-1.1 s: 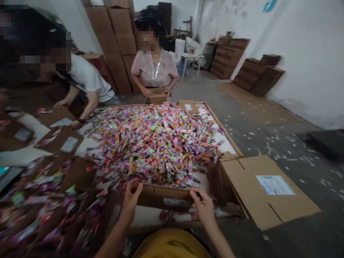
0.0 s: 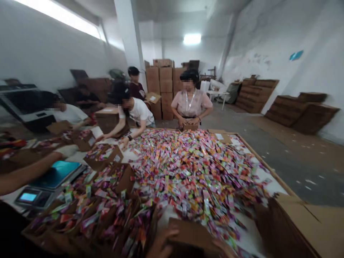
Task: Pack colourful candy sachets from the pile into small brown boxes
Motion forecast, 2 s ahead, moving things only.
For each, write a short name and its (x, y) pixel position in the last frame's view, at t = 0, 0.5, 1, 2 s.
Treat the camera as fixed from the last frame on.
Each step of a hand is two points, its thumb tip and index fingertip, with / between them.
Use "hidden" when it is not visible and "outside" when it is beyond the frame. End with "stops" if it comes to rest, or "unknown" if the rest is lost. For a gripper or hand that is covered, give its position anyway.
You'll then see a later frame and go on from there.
small brown cardboard box: (192, 239) (193, 231) (204, 226) (201, 222)
left hand: (176, 243)/(181, 230) (177, 243)/(174, 219) (191, 225)/(187, 206) (156, 254)/outside

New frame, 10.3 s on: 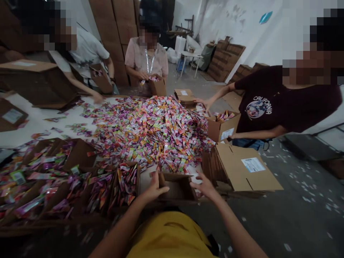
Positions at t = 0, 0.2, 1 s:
left hand: (166, 191)/(163, 172) (165, 189)/(165, 176) (168, 187)/(172, 186)
right hand: (192, 182)/(193, 176) (186, 186)/(189, 174) (184, 189)/(182, 191)

